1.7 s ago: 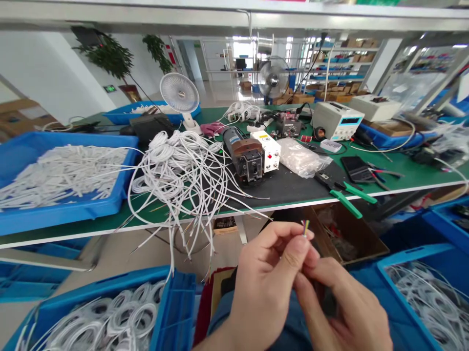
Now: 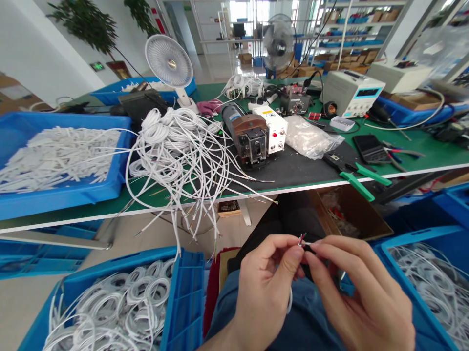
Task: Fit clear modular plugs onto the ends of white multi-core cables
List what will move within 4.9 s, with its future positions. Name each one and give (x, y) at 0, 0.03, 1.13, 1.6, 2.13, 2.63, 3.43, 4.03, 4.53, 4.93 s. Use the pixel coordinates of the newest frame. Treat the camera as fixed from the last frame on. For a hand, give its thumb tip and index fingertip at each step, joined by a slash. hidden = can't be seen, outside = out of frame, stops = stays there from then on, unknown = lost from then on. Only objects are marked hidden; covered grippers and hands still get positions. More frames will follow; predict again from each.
white multi-core cable: (290, 297) (290, 297) (310, 246) (304, 246) (311, 247) (287, 300) (286, 301) (286, 241) (287, 306) (287, 298)
left hand: (302, 247)/(305, 248) (303, 247)/(305, 249) (304, 253)/(308, 253) (305, 253)/(310, 254) (302, 256)/(308, 253) (296, 247)/(300, 246) (296, 249)/(302, 249) (293, 257)/(300, 253) (299, 247)/(302, 253) (292, 241)/(296, 247)
right hand: (313, 256)/(312, 251) (314, 255)/(312, 251) (318, 250)/(310, 240) (323, 255)/(310, 244) (322, 261)/(310, 256) (331, 253)/(322, 250) (315, 253)/(304, 249) (312, 254)/(306, 250) (301, 255)/(302, 259) (298, 251)/(300, 256)

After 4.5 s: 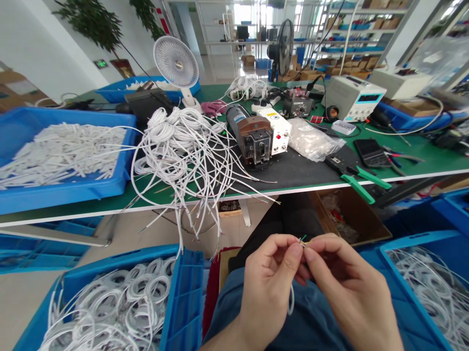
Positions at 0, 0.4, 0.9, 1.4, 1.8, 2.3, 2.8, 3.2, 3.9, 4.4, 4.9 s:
white multi-core cable: (292, 299) (291, 292) (294, 293) (294, 290) (293, 294) (283, 261) (284, 258) stops
left hand: (303, 244)/(305, 250) (296, 239)/(299, 244) (298, 241)/(301, 250) (294, 240)/(296, 243) (302, 244)/(304, 249) (306, 246)/(307, 255) (305, 246)/(306, 257) (309, 250)/(308, 262) (302, 242)/(305, 252) (303, 241)/(304, 251) (303, 245)/(307, 254)

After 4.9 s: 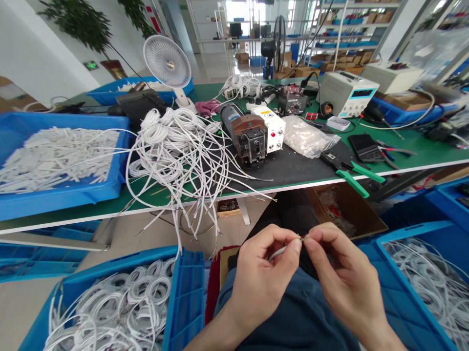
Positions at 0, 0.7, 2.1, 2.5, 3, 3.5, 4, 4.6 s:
white multi-core cable: (278, 253) (279, 251) (298, 216) (307, 199) (308, 193) (316, 189) (321, 185) (311, 202)
left hand: (298, 241)/(301, 249) (297, 241)/(301, 251) (315, 211)/(317, 219) (321, 194)/(322, 200) (323, 188)/(324, 194) (329, 184)/(330, 191) (336, 181)/(337, 187) (337, 179)/(336, 185)
right hand: (307, 242)/(307, 246) (304, 236)/(302, 242) (317, 207)/(319, 220) (324, 192)/(323, 202) (326, 188)/(326, 193) (332, 183)/(332, 191) (339, 180)/(339, 189) (340, 182)/(361, 162)

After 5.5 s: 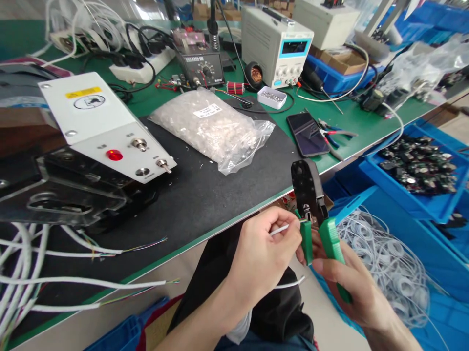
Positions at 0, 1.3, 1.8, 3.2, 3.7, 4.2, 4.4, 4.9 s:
white multi-core cable: (240, 327) (234, 327) (226, 332) outside (167, 296) (165, 299) (160, 305) outside
green-handled crimping pliers: (314, 216) (306, 221) (300, 215) (264, 186) stops
clear modular plug: hidden hidden hidden hidden (197, 262) (187, 269) (182, 272) (177, 285)
left hand: (299, 225)/(303, 233) (296, 224)/(298, 233) (287, 223)/(289, 232) (173, 255)/(190, 269) (185, 266)/(199, 282) (186, 268)/(199, 283) (181, 271)/(196, 287) (169, 287)/(191, 292)
right hand: (314, 260)/(301, 247) (296, 246)/(302, 253) (293, 236)/(297, 240) (239, 174)/(247, 171) (198, 273)/(197, 256) (193, 272)/(188, 265) (193, 275)/(180, 278) (185, 295)/(166, 304)

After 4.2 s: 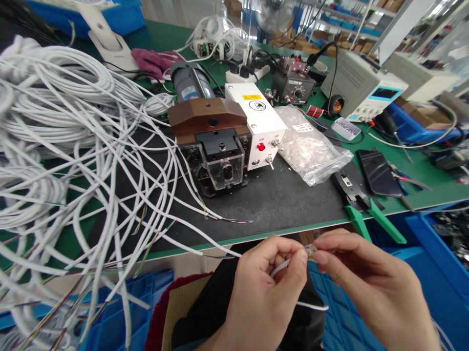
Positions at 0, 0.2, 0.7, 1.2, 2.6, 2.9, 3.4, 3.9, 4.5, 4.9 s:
white multi-core cable: (281, 267) (279, 270) (300, 307) (301, 311) (257, 321) (276, 255) (276, 319) (277, 320) (271, 321) (243, 328)
clear modular plug: (310, 251) (309, 251) (308, 259) (308, 270) (280, 240) (283, 238) (279, 250) (277, 253) (276, 250) (257, 218)
left hand: (306, 249)/(309, 266) (306, 250)/(307, 268) (305, 258)/(310, 270) (310, 269)/(307, 276) (269, 240)/(271, 253) (279, 254)/(273, 258) (280, 264)/(285, 247) (278, 262)/(283, 251) (278, 263)/(274, 236) (263, 270)/(272, 289)
right hand: (315, 255)/(315, 247) (315, 257)/(314, 255) (318, 270)/(315, 270) unknown

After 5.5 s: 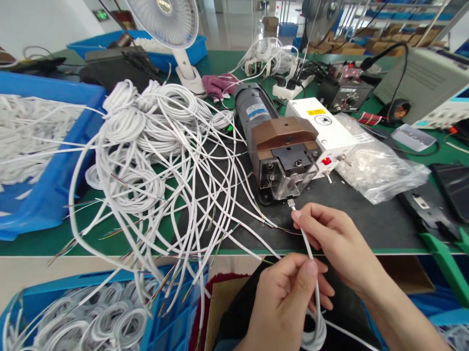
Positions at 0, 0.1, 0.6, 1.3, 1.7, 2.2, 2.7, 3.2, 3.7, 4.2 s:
white multi-core cable: (315, 322) (312, 317) (313, 301) (311, 296) (309, 297) (317, 310) (333, 340) outside outside outside
clear modular plug: (292, 204) (290, 202) (288, 198) (291, 195) (290, 194) (292, 194) (332, 230) (357, 278) (366, 293) (369, 301)
left hand: (316, 257)/(327, 272) (314, 252)/(326, 269) (314, 245)/(323, 261) (306, 234)/(319, 251) (301, 231)/(315, 246) (305, 235)/(316, 249) (318, 265)/(324, 271) (358, 281)/(361, 270) (366, 294)/(376, 285) (370, 304)/(375, 291)
right hand: (292, 211)/(303, 235) (289, 208)/(301, 232) (286, 207)/(298, 226) (286, 197)/(290, 217) (284, 195)/(287, 214) (284, 198)/(289, 215) (329, 250)/(335, 273) (355, 316)/(363, 333) (370, 309)/(361, 342) (376, 324)/outside

